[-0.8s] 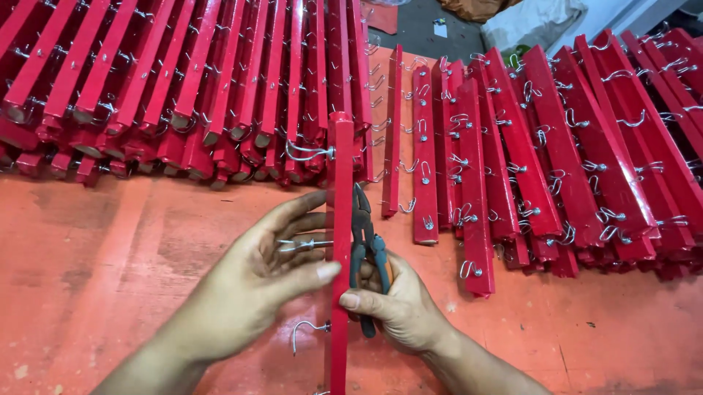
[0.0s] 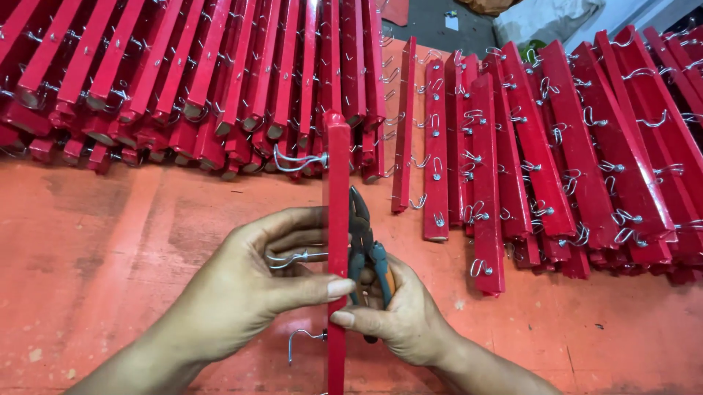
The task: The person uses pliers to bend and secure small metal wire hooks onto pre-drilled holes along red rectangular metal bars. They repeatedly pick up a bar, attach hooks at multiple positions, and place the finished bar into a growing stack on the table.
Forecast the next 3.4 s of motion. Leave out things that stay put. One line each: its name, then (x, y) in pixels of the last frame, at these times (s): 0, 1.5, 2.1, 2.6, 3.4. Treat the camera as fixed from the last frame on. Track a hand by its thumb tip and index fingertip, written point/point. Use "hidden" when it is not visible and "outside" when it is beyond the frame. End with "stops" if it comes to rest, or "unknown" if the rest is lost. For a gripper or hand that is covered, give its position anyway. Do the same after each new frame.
red bar with wire hooks: (338, 261) (310, 270) (317, 267) (304, 257) (353, 189)
pliers with blue and orange handles: (365, 250) (364, 253) (396, 275) (363, 286) (384, 230)
left hand: (348, 290)/(349, 217) (345, 285)/(333, 233) (350, 280)/(331, 242) (332, 261)/(317, 222) (365, 123)/(339, 81)
right hand: (334, 315)/(337, 273) (348, 295)/(336, 266) (415, 295)/(415, 305) (375, 266)/(381, 322) (348, 288)/(359, 260)

